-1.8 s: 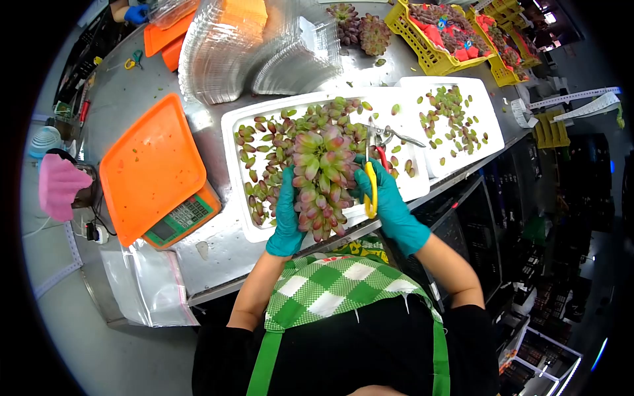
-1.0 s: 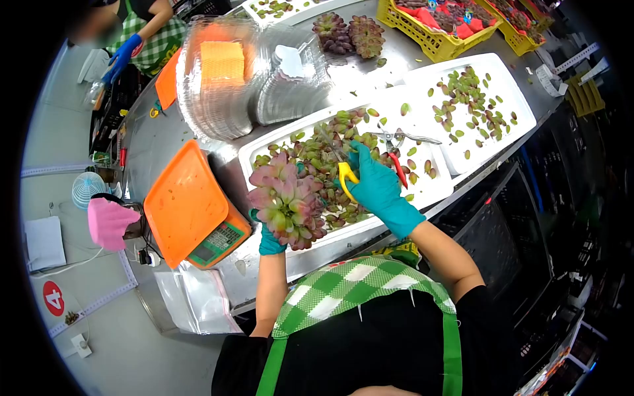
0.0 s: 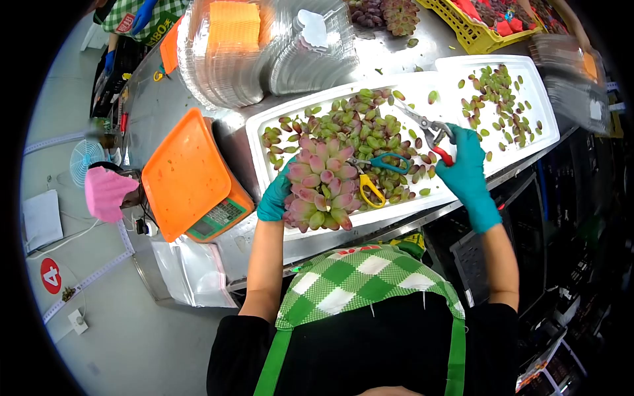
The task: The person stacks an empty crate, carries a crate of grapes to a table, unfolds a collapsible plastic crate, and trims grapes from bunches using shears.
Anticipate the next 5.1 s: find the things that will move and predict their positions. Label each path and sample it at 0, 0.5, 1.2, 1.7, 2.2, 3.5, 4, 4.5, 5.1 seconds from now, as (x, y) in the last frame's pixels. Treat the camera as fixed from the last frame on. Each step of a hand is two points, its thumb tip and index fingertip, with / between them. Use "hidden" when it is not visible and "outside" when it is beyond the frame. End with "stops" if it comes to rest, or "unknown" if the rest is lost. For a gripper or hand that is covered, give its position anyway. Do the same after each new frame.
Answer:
bunch of pink-green grapes: (322, 184) (328, 192) (337, 192) (340, 175) (335, 156) hidden hidden hidden hidden
scissors with yellow and teal handles: (369, 172) (369, 172) (369, 172) (369, 172) (369, 172) (369, 172) (379, 159) (366, 196) (371, 191)
metal pruning shears with red handle: (435, 134) (375, 186) (376, 182) (396, 149) (391, 147) (401, 120) stops
left hand: (294, 161)/(311, 147) (303, 173)/(320, 155) (323, 185)/(341, 150) (318, 145)/(336, 139) (316, 146)/(305, 126) unknown
right hand: (439, 161)/(449, 128) (426, 161)/(384, 140) (409, 157)/(399, 143) (430, 124)/(413, 110) (378, 159)/(369, 154) (380, 172)/(389, 134) (383, 178)/(378, 151) (359, 214)/(359, 183) (367, 205)/(365, 173)

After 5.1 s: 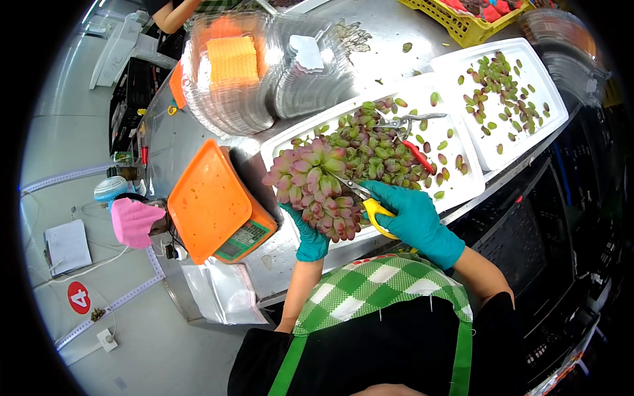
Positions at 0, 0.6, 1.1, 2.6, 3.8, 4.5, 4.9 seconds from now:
scissors with yellow and teal handles: (371, 201) (376, 196) (379, 197) (377, 212) (382, 222) (375, 219) (376, 225)
right hand: (375, 215)/(369, 184) (384, 210)/(375, 173) (383, 207)/(374, 177) (365, 228)/(367, 213) (374, 239)/(366, 229) (360, 233)/(363, 215) (358, 241)/(361, 219)

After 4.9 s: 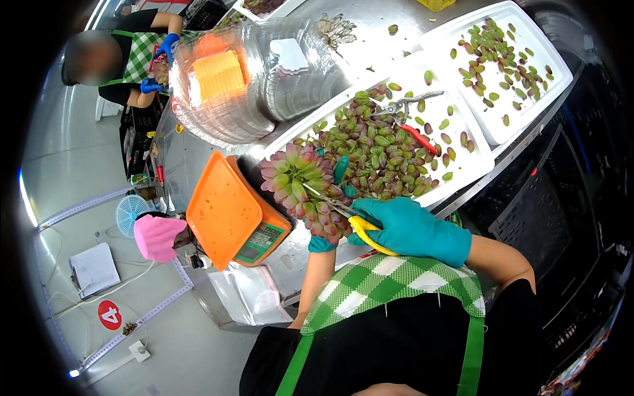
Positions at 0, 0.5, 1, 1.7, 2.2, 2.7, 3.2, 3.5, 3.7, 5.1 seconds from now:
bunch of pink-green grapes: (305, 190) (307, 191) (310, 191) (318, 182) stops
scissors with yellow and teal handles: (357, 217) (357, 214) (363, 207) (379, 188) (375, 183) (373, 176) (371, 185) (367, 187) (366, 187) (377, 192)
left hand: (307, 201)/(326, 179) (304, 202)/(324, 179) (296, 200)/(317, 175) (289, 194)/(305, 167) unknown
right hand: (354, 234)/(358, 211) (356, 234)/(358, 202) (363, 222)/(368, 198) (384, 198)/(385, 180) (385, 193)/(391, 177) (385, 178)/(394, 166) (382, 203)/(390, 183) (370, 210)/(385, 189) (370, 210)/(381, 188) (376, 206)/(385, 185)

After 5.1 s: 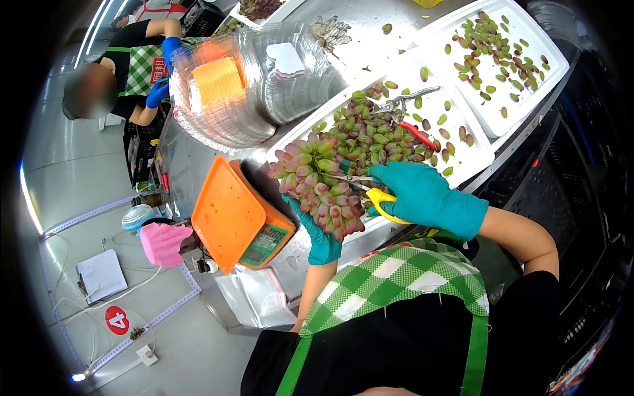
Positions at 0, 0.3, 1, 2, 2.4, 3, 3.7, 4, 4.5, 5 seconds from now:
scissors with yellow and teal handles: (374, 188) (375, 185) (373, 186) (370, 188) (371, 197) (371, 190) (373, 200) (373, 199) (375, 198) (384, 199)
left hand: (291, 195)/(317, 172) (293, 197)/(321, 175) (300, 202)/(328, 186) (316, 208)/(335, 192) (296, 207)/(320, 190) (297, 205)/(324, 184) (298, 204)/(325, 183) (297, 202)/(325, 179) (298, 201)/(326, 179) (283, 200)/(306, 177)
right hand: (374, 202)/(383, 181) (377, 196)/(379, 177) (371, 196)/(380, 176) (378, 200)/(366, 177) (370, 216)/(384, 198) (374, 202)/(370, 189) (373, 218)/(380, 204) (371, 216)/(374, 214) (373, 216)/(374, 211) (384, 223)/(388, 193)

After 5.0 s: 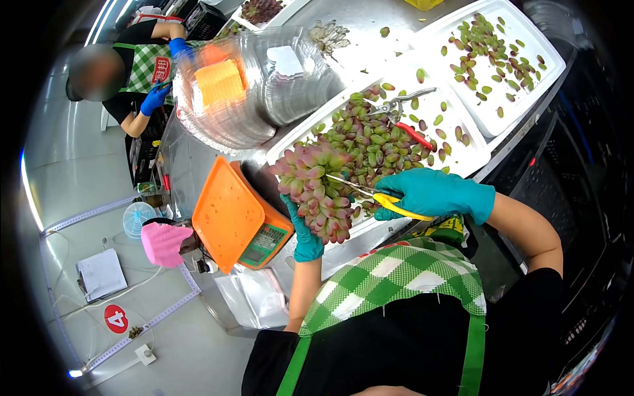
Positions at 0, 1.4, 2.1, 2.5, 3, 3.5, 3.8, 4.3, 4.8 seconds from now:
scissors with yellow and teal handles: (379, 196) (375, 178) (370, 188) (379, 191) (388, 204) (433, 183) (387, 208) (357, 196) (373, 197)
left hand: (281, 198)/(304, 177) (285, 193)/(309, 174) (290, 188)/(313, 169) (291, 192)/(313, 174) (290, 195)/(313, 177) (283, 203)/(305, 185) (288, 203)/(311, 184) (289, 204)/(312, 184) (284, 207)/(305, 186)
right hand: (379, 219)/(383, 191) (377, 200)/(389, 190) (365, 203)/(365, 210) (377, 204)/(375, 208) (389, 229)/(389, 199) (425, 195)/(432, 173) (392, 233)/(392, 199) (384, 179)/(375, 171) (389, 188)/(383, 180)

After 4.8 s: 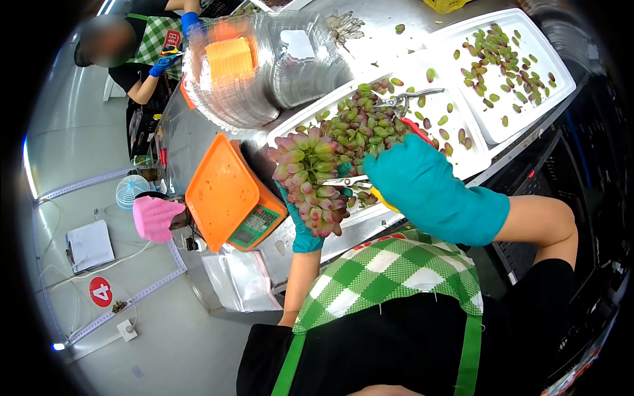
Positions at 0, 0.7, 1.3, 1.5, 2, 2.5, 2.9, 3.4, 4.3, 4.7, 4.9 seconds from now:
scissors with yellow and teal handles: (372, 185) (380, 201) (371, 204) (369, 203) (371, 199) (369, 196) (373, 199) (374, 201) (376, 198) (380, 192) (383, 192)
left hand: (281, 188)/(305, 169) (300, 191)/(325, 184) unknown
right hand: (390, 179)/(385, 169) (386, 220)/(382, 192) (376, 222)/(374, 192) (372, 221)/(372, 194) (378, 210)/(375, 191) (374, 204)/(377, 183) (376, 208)/(379, 189) (378, 213)/(375, 192) (379, 213)/(381, 191) (381, 206)/(382, 184) (384, 202)/(391, 184)

